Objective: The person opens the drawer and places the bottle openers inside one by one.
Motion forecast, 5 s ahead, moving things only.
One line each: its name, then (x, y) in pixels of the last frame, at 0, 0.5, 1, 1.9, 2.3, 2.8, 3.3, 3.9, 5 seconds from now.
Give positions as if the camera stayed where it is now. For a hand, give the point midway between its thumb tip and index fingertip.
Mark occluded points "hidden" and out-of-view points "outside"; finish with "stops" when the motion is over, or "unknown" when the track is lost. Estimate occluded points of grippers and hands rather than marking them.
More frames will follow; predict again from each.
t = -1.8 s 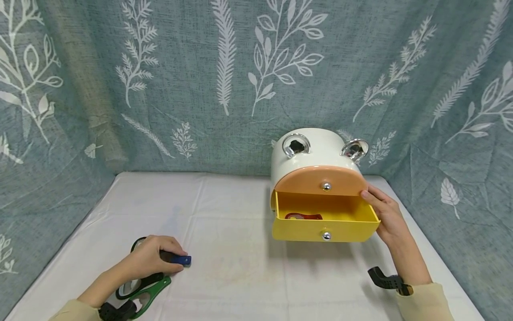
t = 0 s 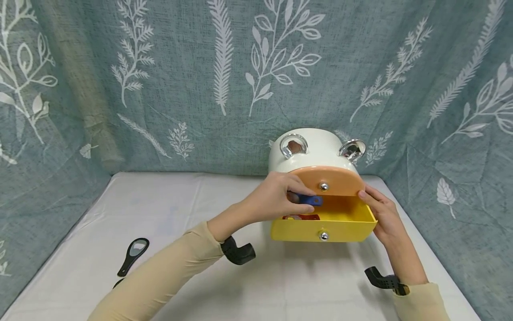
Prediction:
blue bottle opener: (306, 200) (318, 197) (301, 202) stops
black bottle opener: (133, 255) (133, 255) (133, 255) (133, 255) (136, 254) (148, 251) (153, 249) (160, 246) (245, 195)
left hand: (302, 204) (318, 199) (280, 192) (142, 224) (133, 236) (147, 242) (151, 243) (157, 244) (244, 196)

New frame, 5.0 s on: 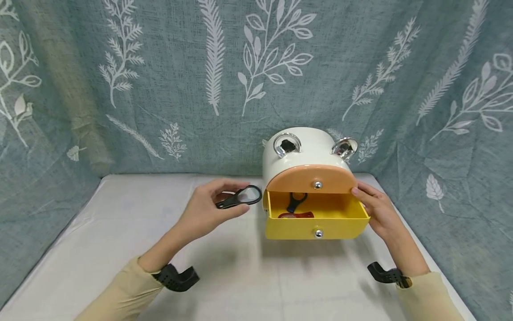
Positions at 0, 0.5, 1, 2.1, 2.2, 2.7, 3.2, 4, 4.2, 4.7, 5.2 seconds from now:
black bottle opener: (240, 198) (299, 203) hidden hidden hidden hidden hidden hidden hidden hidden hidden
yellow drawer: (317, 222) (317, 222) (317, 222) (317, 222) (317, 222) (317, 222) (316, 220) (311, 206) (310, 205) stops
left hand: (238, 197) (295, 199) (306, 212) (313, 229) (313, 229) (311, 229) (310, 225) (304, 209) (303, 206) (302, 202) (290, 211)

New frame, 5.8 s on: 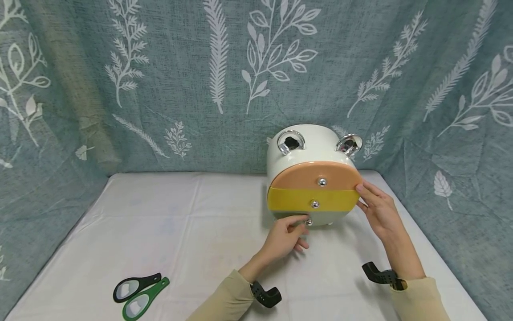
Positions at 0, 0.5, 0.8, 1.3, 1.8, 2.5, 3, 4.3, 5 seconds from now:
pale green drawer: (312, 218) (311, 218) (311, 219) (311, 219) (311, 218) (311, 219) (313, 221) (314, 230) (316, 238)
left hand: (297, 219) (298, 218) (300, 219) (300, 219) (300, 219) (300, 219) (301, 221) (305, 237) (293, 273)

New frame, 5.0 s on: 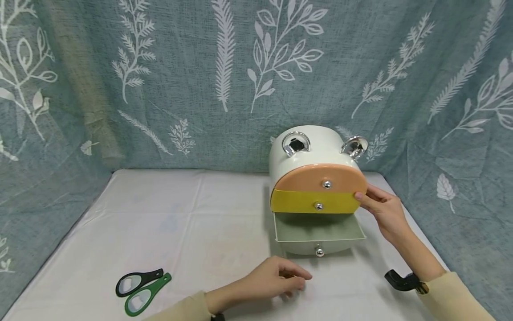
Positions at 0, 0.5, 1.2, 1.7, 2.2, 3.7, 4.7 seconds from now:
black bottle opener: (138, 281) (138, 281) (142, 278) (161, 267) (166, 264) (174, 259) (176, 260)
left hand: (295, 272) (186, 259) (156, 267) (171, 259) (172, 261) (178, 262) (181, 259)

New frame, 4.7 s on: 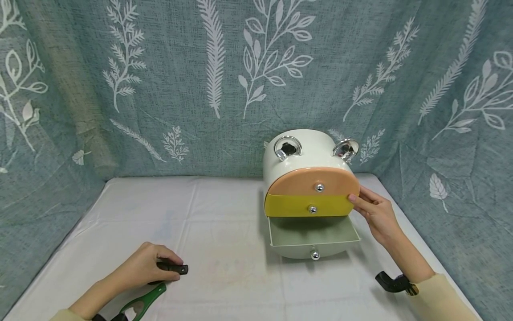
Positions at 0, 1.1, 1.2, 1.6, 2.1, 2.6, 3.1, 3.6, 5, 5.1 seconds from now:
black bottle opener: (169, 268) (191, 253) (199, 248) (240, 227) (294, 231) (302, 227) (306, 238) stops
left hand: (175, 267) (197, 250) (205, 246) (242, 227) (290, 232) (300, 229) (295, 231) (216, 255) (168, 284) (168, 285)

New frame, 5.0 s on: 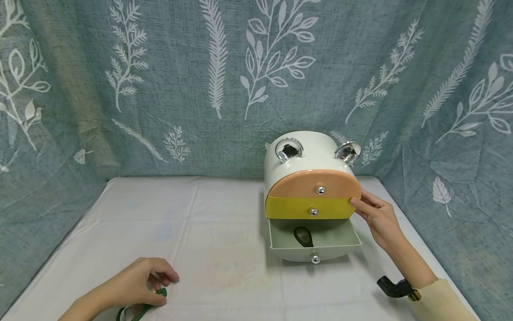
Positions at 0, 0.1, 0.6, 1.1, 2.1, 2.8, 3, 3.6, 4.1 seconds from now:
green bottle opener: (143, 308) (143, 307) (152, 293) (161, 286) (220, 252) (293, 236) (301, 235) (309, 233) hidden
left hand: (167, 285) (167, 286) (173, 280) (175, 276) (233, 235) (297, 226) (304, 227) (310, 225) (316, 244)

